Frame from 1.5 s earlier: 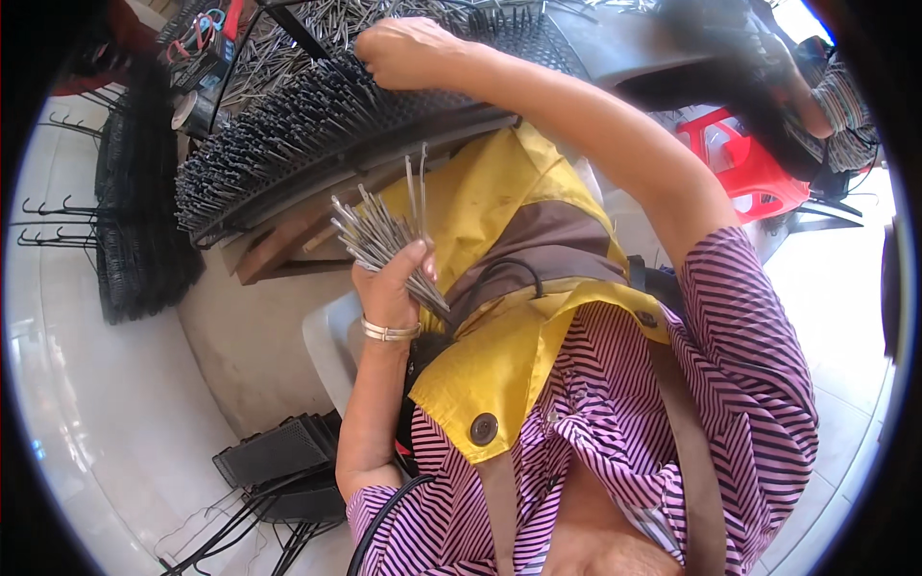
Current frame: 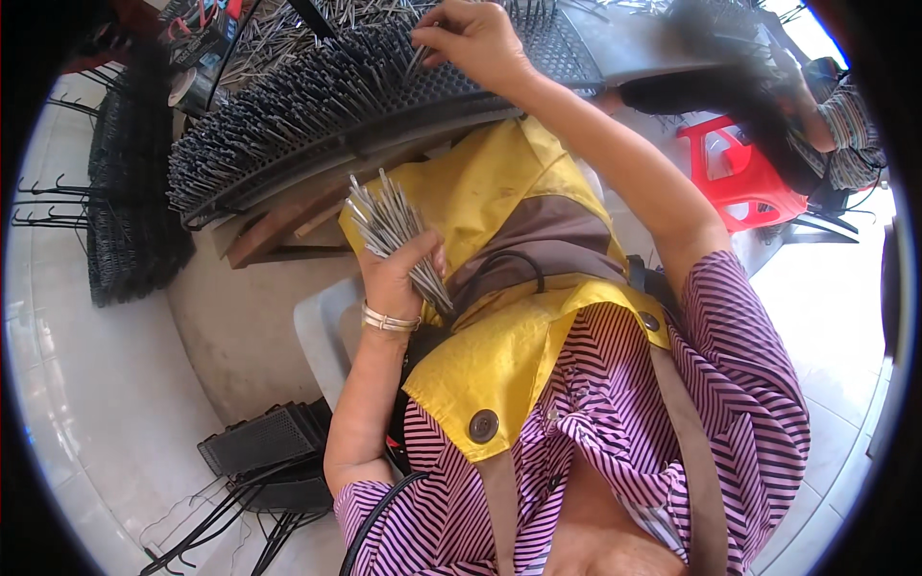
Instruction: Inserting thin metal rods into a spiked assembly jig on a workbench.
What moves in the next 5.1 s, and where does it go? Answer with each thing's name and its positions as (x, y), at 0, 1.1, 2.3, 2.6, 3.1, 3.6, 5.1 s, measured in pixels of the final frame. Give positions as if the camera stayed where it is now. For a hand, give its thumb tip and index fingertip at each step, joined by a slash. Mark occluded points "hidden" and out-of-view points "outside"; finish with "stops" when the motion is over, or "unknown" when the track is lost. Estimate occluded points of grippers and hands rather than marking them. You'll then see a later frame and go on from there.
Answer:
bundle of thin metal rods: (399, 242) (399, 243) (412, 243) (413, 244) (414, 242) (417, 243) (438, 253)
few thin metal rods: hidden hidden (438, 85) (419, 60) (403, 57) hidden hidden
left hand: (432, 236)/(423, 220) (432, 239)/(421, 218) (443, 241)/(440, 219) (444, 239)/(440, 217) (444, 236)/(444, 227) (445, 236)/(445, 229) (467, 252)/(467, 240)
right hand: (417, 33)/(419, 35) (393, 70)/(393, 62) (451, 45)/(449, 58) (426, 28)/(427, 35) (405, 41)/(405, 44) (372, 60)/(370, 48) (428, 30)/(437, 36)

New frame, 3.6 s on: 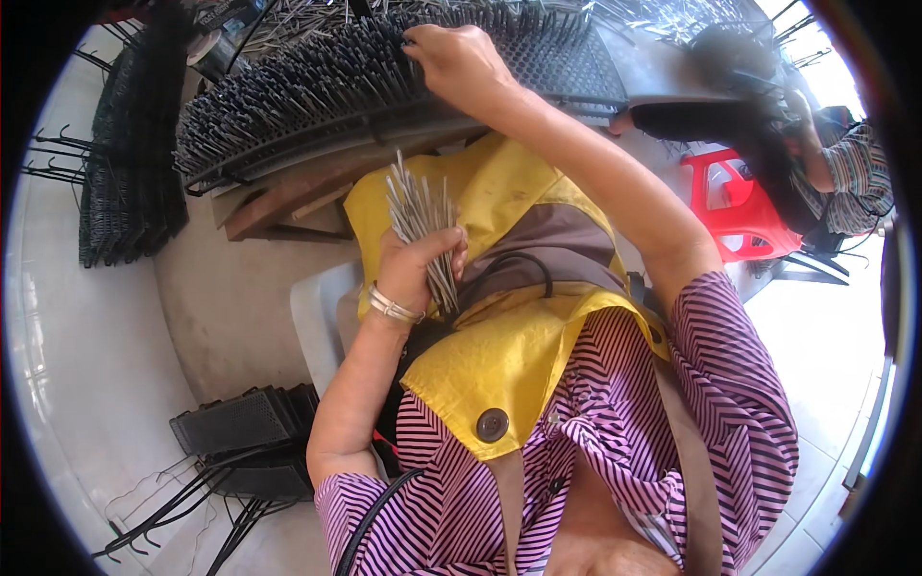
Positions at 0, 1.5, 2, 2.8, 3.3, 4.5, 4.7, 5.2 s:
bundle of thin metal rods: (426, 235) (446, 247) (443, 244) (431, 241) (434, 236) (441, 234) (442, 238) (450, 243)
left hand: (455, 231)/(455, 224) (476, 249)/(476, 238) (473, 245)/(470, 242) (458, 238)/(457, 222) (459, 232)/(459, 212) (469, 234)/(470, 217) (470, 242)/(471, 227) (474, 244)/(476, 242)
right hand: (406, 47)/(405, 35) (468, 26)/(474, 34) (454, 51)/(468, 50) (466, 87)/(482, 87) (439, 60)/(458, 56) (390, 47)/(393, 38) (404, 36)/(401, 30) (402, 43)/(400, 36)

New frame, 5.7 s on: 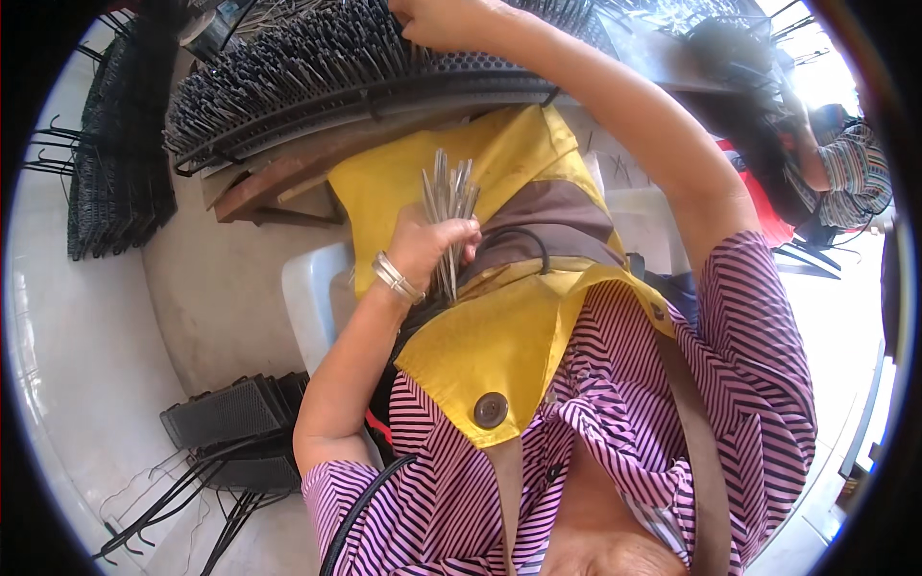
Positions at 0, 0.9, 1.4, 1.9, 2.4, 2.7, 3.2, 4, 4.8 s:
bundle of thin metal rods: (449, 220) (431, 216) (420, 209) (443, 222) (483, 153) (489, 142) (476, 153) (477, 159) (489, 136)
few thin metal rods: hidden hidden hidden hidden (519, 99) (540, 75) (525, 4) hidden hidden
left hand: (473, 224)/(471, 225) (459, 215)/(457, 210) (444, 202)/(445, 198) (476, 224)/(478, 214) (513, 164)/(512, 152) (523, 152)/(518, 134) (505, 161)/(502, 143) (507, 165)/(509, 147) (516, 142)/(520, 127)
right hand: (413, 24)/(411, 17) (398, 39)/(407, 38) (410, 56)/(426, 49) (454, 161)/(450, 165) (529, 66)/(521, 70) (561, 46)/(552, 49) outside outside (514, 60)/(512, 65)

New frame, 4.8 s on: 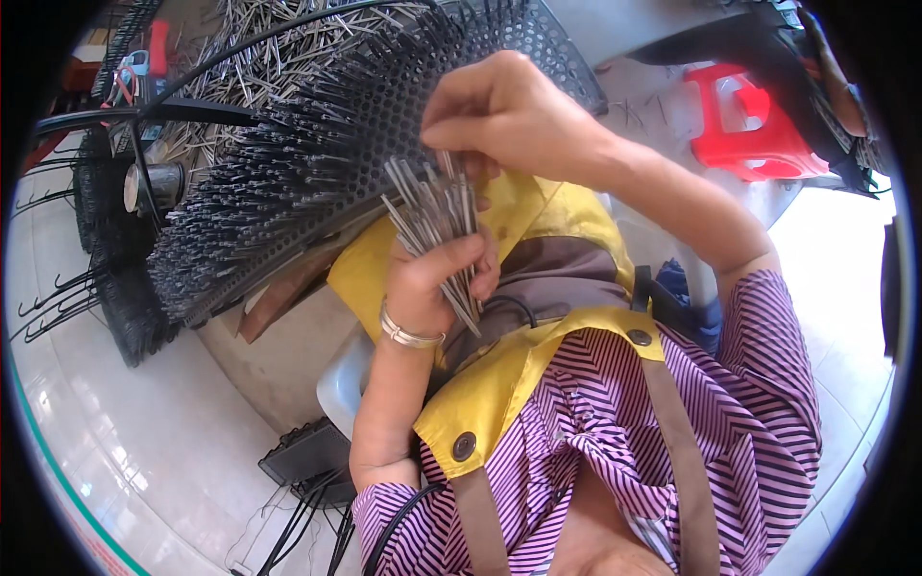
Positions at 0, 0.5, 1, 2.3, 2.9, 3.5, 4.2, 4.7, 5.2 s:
bundle of thin metal rods: (438, 236) (432, 243) (433, 242) (432, 260) (436, 263) (428, 275) stops
few thin metal rods: hidden hidden hidden (487, 228) (489, 213) (463, 44) (405, 33) (374, 64) hidden
left hand: (467, 239)/(474, 198) (457, 235)/(462, 206) (462, 234)/(457, 210) (472, 251)/(467, 240) (476, 260)/(476, 252) (460, 263)/(461, 256) stops
right hand: (431, 135)/(434, 135) outside (369, 50)/(376, 34) (483, 206)/(482, 199) (480, 203)/(472, 192) (481, 13)/(483, 7) (402, 37)/(401, 17) (399, 54)/(387, 40) (379, 57)/(371, 47)

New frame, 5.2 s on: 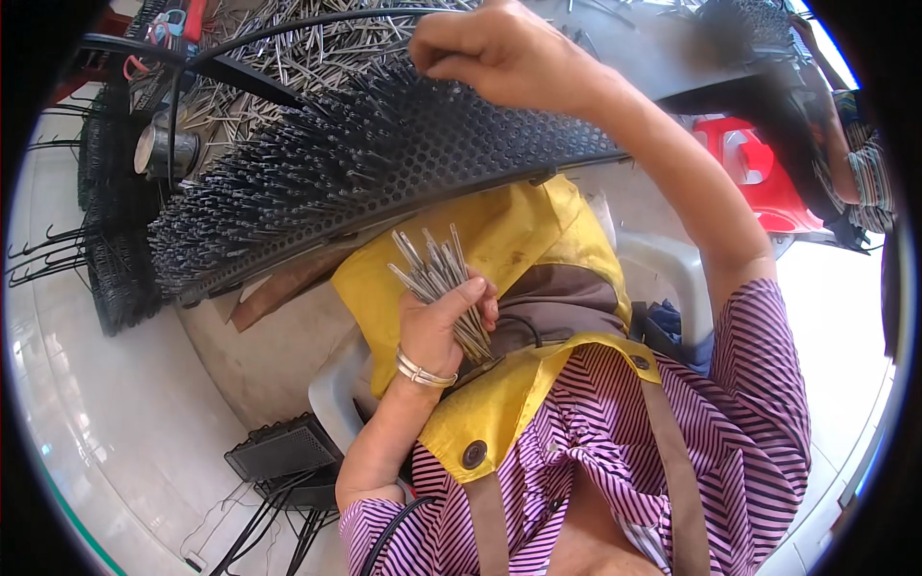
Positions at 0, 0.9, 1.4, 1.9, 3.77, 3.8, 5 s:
bundle of thin metal rods: (444, 288) (442, 286) (443, 286) (457, 267) (456, 275) stops
left hand: (477, 282)/(477, 275) (477, 280)/(476, 278) (478, 278)/(478, 270) (498, 264)/(503, 250) (494, 275)/(491, 265) stops
right hand: (441, 66)/(435, 55) (391, 52)/(389, 48) (444, 59)/(435, 52) (475, 237)/(481, 230) (454, 36)/(462, 22) (454, 37)/(461, 23) (455, 37)/(458, 35)

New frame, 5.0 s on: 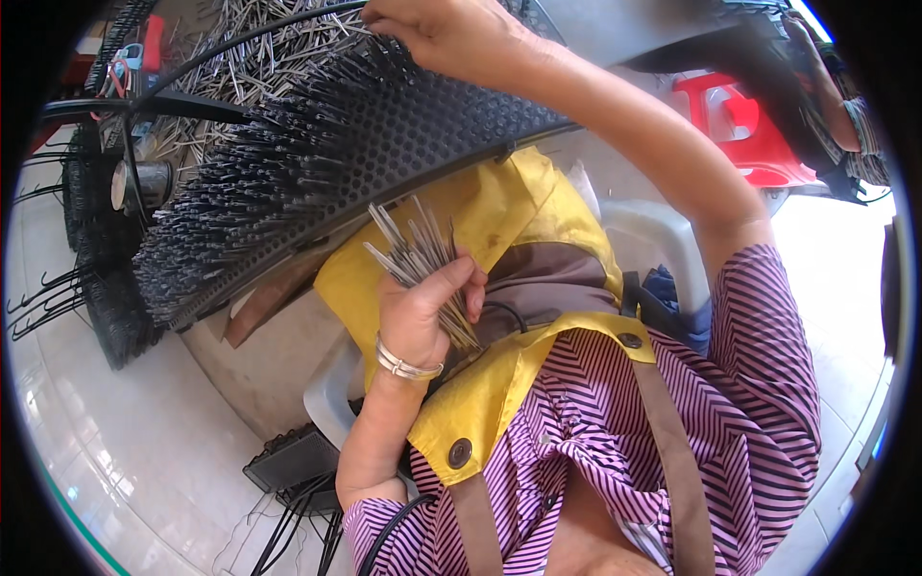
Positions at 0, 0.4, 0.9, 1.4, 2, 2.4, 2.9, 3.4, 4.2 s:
few thin metal rods: hidden hidden (457, 204) (490, 168) (429, 25) (405, 31) hidden hidden hidden
left hand: (464, 262)/(463, 252) (451, 254)/(452, 241) (478, 261)/(487, 238) (456, 254)/(463, 242) unknown
right hand: (392, 27)/(394, 23) (430, 75)/(429, 65) (458, 209)/(458, 211) (497, 129)/(492, 134) (430, 32)/(432, 16) (394, 37)/(393, 13) (391, 47)/(395, 44) (354, 49)/(356, 42) (417, 192)/(425, 192)

